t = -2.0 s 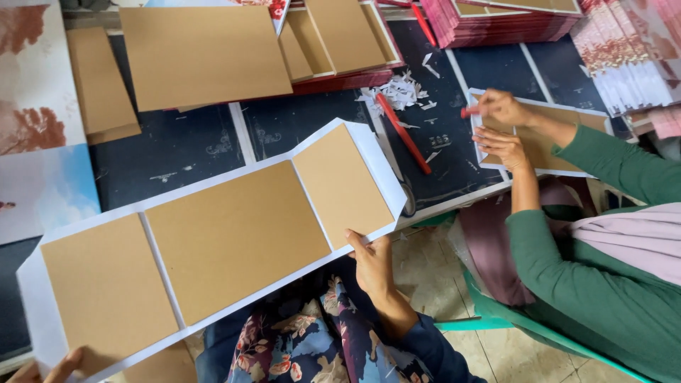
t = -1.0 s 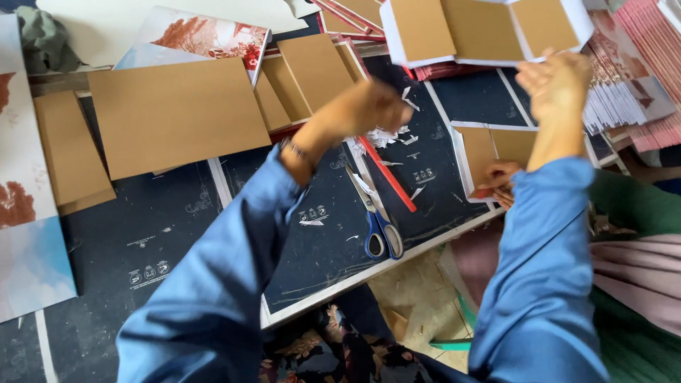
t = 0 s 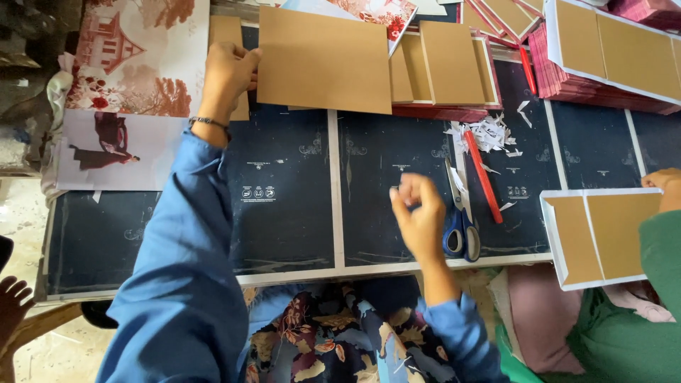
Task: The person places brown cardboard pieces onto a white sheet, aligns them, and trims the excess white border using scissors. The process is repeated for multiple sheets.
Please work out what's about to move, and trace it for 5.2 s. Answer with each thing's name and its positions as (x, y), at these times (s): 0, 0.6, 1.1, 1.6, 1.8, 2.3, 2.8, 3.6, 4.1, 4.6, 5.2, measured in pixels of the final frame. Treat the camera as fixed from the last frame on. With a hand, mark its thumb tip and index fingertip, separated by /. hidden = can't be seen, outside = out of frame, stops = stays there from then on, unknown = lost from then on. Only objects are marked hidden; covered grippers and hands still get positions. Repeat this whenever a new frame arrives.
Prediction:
printed paper sheet with white back: (367, 13) (321, 39) (342, 24) (262, 193) (262, 193) (257, 202) (263, 204) (304, 220) (340, 217) (271, 203) (280, 218)
large brown cardboard panel: (323, 61) (413, 34) (481, 32) (417, 79) stops
left hand: (260, 49)/(249, 64) (265, 32)/(259, 46) (276, 5)/(267, 14) (310, 248)/(310, 254) (319, 208)/(311, 208) (334, 216)/(327, 202) (332, 216)/(326, 210) (348, 212)/(344, 209) (277, 197)/(279, 195) (81, 208)/(69, 201) (120, 267)/(117, 249)
right hand: (394, 188)/(402, 179) (468, 102)/(471, 101) (522, 110)/(525, 108) (406, 168)/(411, 159) (364, 190)/(358, 174) (382, 210)/(380, 194) (358, 218)/(354, 208) (350, 218)/(353, 216) (390, 209)/(398, 206) (428, 210)/(434, 213) (442, 225)/(443, 224)

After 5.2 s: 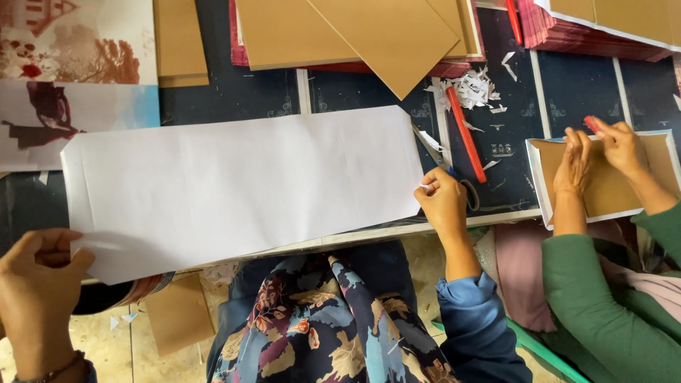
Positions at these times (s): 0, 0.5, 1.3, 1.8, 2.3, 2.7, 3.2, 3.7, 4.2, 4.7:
printed paper sheet with white back: (245, 191) (248, 194) (241, 182) (204, 188) stops
small brown cardboard panel: (450, 16) (450, 16) (425, 12) (436, 19) (370, 146) (373, 154) (355, 161) (351, 161) (346, 160) (337, 161)
left hand: (83, 255)/(76, 237) (83, 224)/(82, 206) (85, 209)/(85, 198) (183, 193)/(183, 178) (350, 193)/(348, 173) (344, 201)/(346, 173) (327, 211)/(325, 186) stops
right hand: (424, 190)/(425, 188) (415, 81)/(421, 83) (427, 34)/(464, 26) (466, 33)/(485, 27) (408, 178)/(417, 162) (404, 185)/(416, 165) (385, 191)/(395, 172) (385, 190)/(394, 172) stops

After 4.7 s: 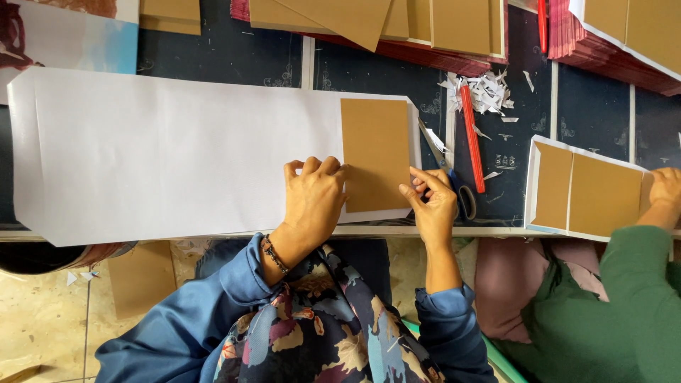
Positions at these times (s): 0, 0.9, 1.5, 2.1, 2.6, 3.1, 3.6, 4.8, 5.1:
large brown cardboard panel: (338, 19) (338, 19) (360, 9) (353, 76) (316, 139) (266, 167) (267, 168) (274, 169) (273, 170)
small brown cardboard panel: (377, 155) (377, 157) (401, 157) stops
left hand: (340, 199)/(342, 174) (343, 199)/(342, 170) (337, 49)/(345, 32) (299, 126)/(322, 109) (214, 192)/(213, 164) (190, 210)/(187, 191) (195, 215)/(190, 197) (198, 211)/(194, 191) (197, 210)/(195, 193)
right hand: (398, 187)/(410, 169) (403, 189)/(409, 172) (431, 185)/(434, 177) (497, 173)/(434, 154) (406, 177)/(415, 162) (353, 203)/(355, 176) (353, 204)/(354, 176) (355, 204)/(357, 171) (356, 205)/(357, 171)

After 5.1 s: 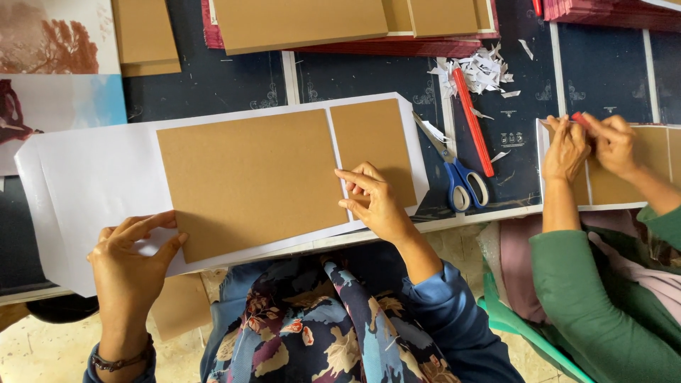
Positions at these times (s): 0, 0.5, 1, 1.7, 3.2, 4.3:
large brown cardboard panel: (253, 183) (254, 174) (250, 178) (270, 176) (269, 177) (297, 173)
left hand: (181, 235)/(176, 219) (188, 229)/(186, 212) (184, 234)/(185, 216) (185, 244)/(187, 218) (200, 252)/(201, 227) (230, 234)/(226, 209)
right hand: (341, 204)/(335, 171) (346, 197)/(342, 167) (344, 197)/(341, 166) (359, 197)/(356, 166) (368, 196)/(354, 172) (435, 57)/(450, 47)

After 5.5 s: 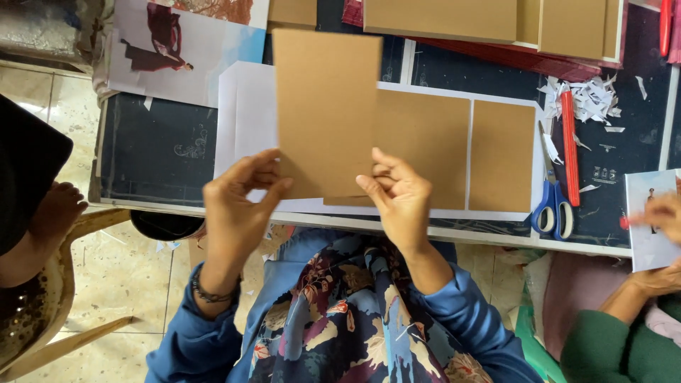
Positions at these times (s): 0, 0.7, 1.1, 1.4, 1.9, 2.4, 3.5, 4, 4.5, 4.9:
medium brown cardboard panel: (327, 115) (278, 136) (279, 134) (280, 134) (281, 135) (279, 136) (278, 134) (278, 141) stops
left hand: (290, 182)/(276, 151) (247, 187)/(235, 162) (247, 186)/(237, 160) (248, 185)/(237, 159) (246, 187)/(237, 161) (235, 181)/(242, 158) (236, 181)/(235, 146) (288, 203)/(292, 181) (320, 210)/(318, 180) (322, 209)/(320, 179)
right hand: (358, 181)/(373, 154) (314, 189)/(320, 167) (315, 188)/(321, 167) (316, 187)/(323, 164) (318, 187)/(318, 160) (318, 187)/(318, 160) (317, 183)/(319, 154) (439, 190)/(452, 162) (470, 212)/(477, 178) (467, 212)/(470, 178)

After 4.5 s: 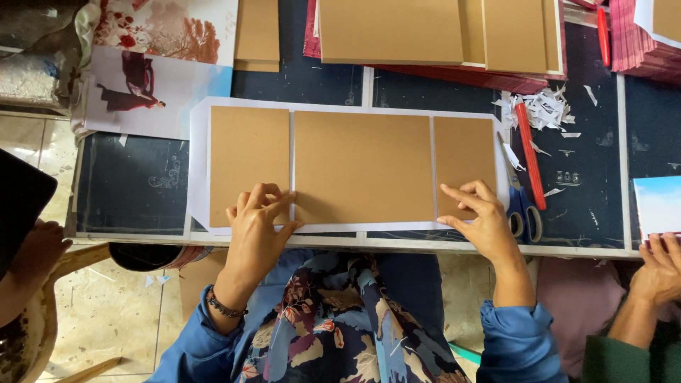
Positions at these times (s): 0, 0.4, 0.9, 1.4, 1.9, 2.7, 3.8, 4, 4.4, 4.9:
blue-handled scissors: (516, 194) (516, 194) (516, 194) (516, 194) (516, 194) (531, 205) (536, 199) (536, 199) (536, 199) (537, 210)
left hand: (297, 227)/(293, 200) (299, 226)/(296, 198) (299, 227)/(296, 201) (296, 226)/(295, 201) (270, 224)/(273, 212) (352, 234)/(355, 219) (338, 231)/(336, 224) (338, 233)/(334, 217) (349, 251)/(355, 218) (346, 246)/(350, 234)
right hand: (441, 220)/(443, 187) (437, 220)/(436, 188) (435, 218)/(431, 193) (434, 217)/(431, 193) (452, 209)/(446, 197) (554, 213)/(555, 206) (557, 123)/(557, 115) (583, 129)/(587, 121) (540, 216)/(551, 209) (541, 240)/(552, 231)

